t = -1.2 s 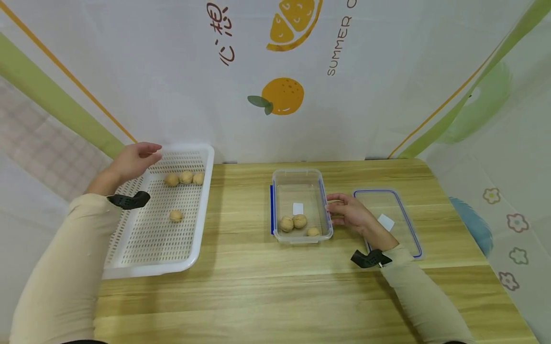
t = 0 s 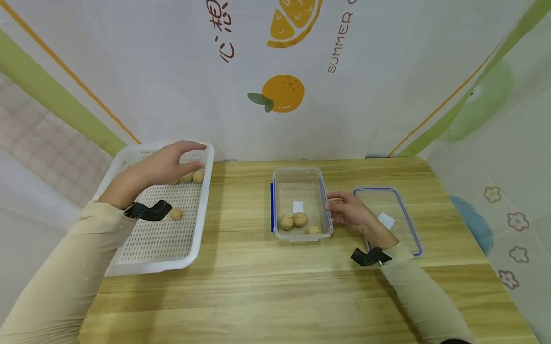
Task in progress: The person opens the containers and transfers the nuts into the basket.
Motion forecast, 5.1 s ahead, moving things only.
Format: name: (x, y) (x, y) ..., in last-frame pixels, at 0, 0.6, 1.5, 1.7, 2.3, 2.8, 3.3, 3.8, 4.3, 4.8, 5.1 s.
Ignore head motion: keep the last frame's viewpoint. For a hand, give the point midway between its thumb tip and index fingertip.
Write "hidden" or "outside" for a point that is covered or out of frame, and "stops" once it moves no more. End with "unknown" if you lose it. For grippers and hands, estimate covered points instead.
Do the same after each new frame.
walnut: (300, 219) (300, 219) (300, 219) (300, 219) (300, 219) (300, 219) (300, 219) (300, 219) (302, 219) (307, 208) (308, 198)
left hand: (200, 156) (237, 165) (285, 181) (291, 184) (299, 193) (302, 207) (300, 217) (299, 221) (300, 220) (305, 209) (307, 200)

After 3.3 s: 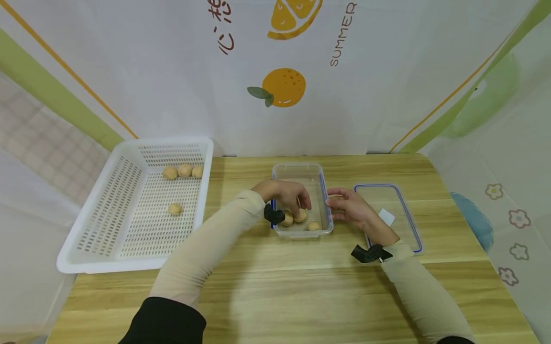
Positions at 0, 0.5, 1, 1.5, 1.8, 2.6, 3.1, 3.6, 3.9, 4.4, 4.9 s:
walnut: (300, 216) (300, 216) (302, 216) (307, 205) (308, 195) (287, 168) (253, 158) (220, 155) (199, 156) (180, 163) (183, 176)
left hand: (300, 214) (299, 217) (300, 217) (305, 206) (307, 197) (286, 170) (250, 158) (217, 154) (196, 156) (177, 163) (182, 175)

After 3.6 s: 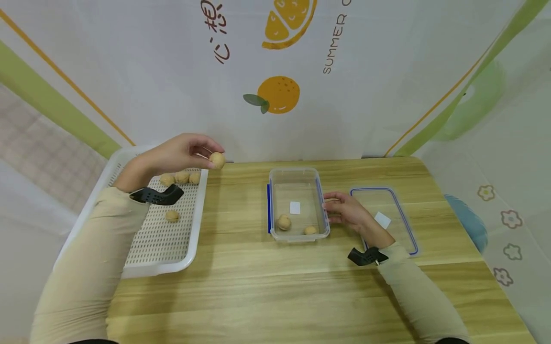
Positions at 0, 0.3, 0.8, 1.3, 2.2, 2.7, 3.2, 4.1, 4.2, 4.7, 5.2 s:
walnut: (217, 161) (196, 162) (177, 169) (181, 182) (194, 188) stops
left hand: (214, 160) (193, 161) (175, 169) (179, 181) (192, 188) (192, 188) (192, 189) (177, 153) (178, 151) (194, 152) (218, 155)

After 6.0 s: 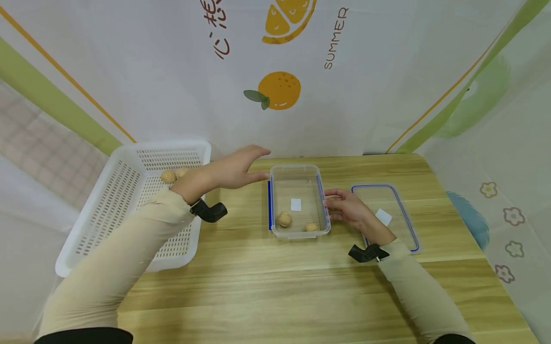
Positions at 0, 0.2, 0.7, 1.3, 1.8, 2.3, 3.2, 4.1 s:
left hand: (265, 163) (271, 167) (289, 177) (300, 187) (308, 197) (310, 211) (310, 230) (308, 223)

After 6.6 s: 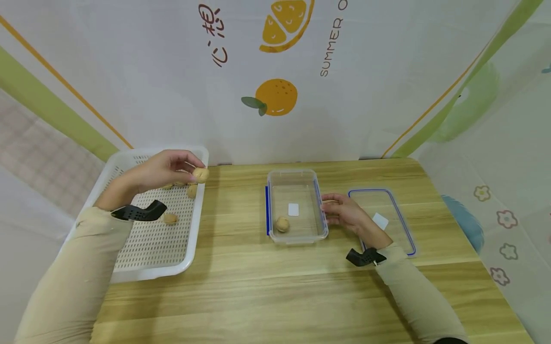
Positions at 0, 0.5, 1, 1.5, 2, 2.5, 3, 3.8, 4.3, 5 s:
walnut: (201, 175) (179, 180) (174, 185) (175, 192) stops
left hand: (195, 175) (174, 180) (170, 185) (172, 190) (176, 192) (175, 194) (166, 184) (173, 165) (207, 162) (264, 173)

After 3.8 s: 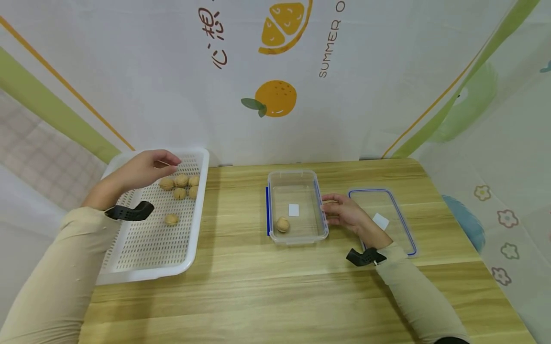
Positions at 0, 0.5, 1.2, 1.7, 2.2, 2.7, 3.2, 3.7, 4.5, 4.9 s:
walnut: (282, 225) (282, 225) (282, 225) (282, 225) (282, 225) (282, 225) (282, 224) (283, 225) (292, 212) (291, 201)
left hand: (174, 166) (207, 163) (264, 174) (283, 192) (289, 209) (286, 219) (280, 223) (277, 225) (288, 212) (288, 202)

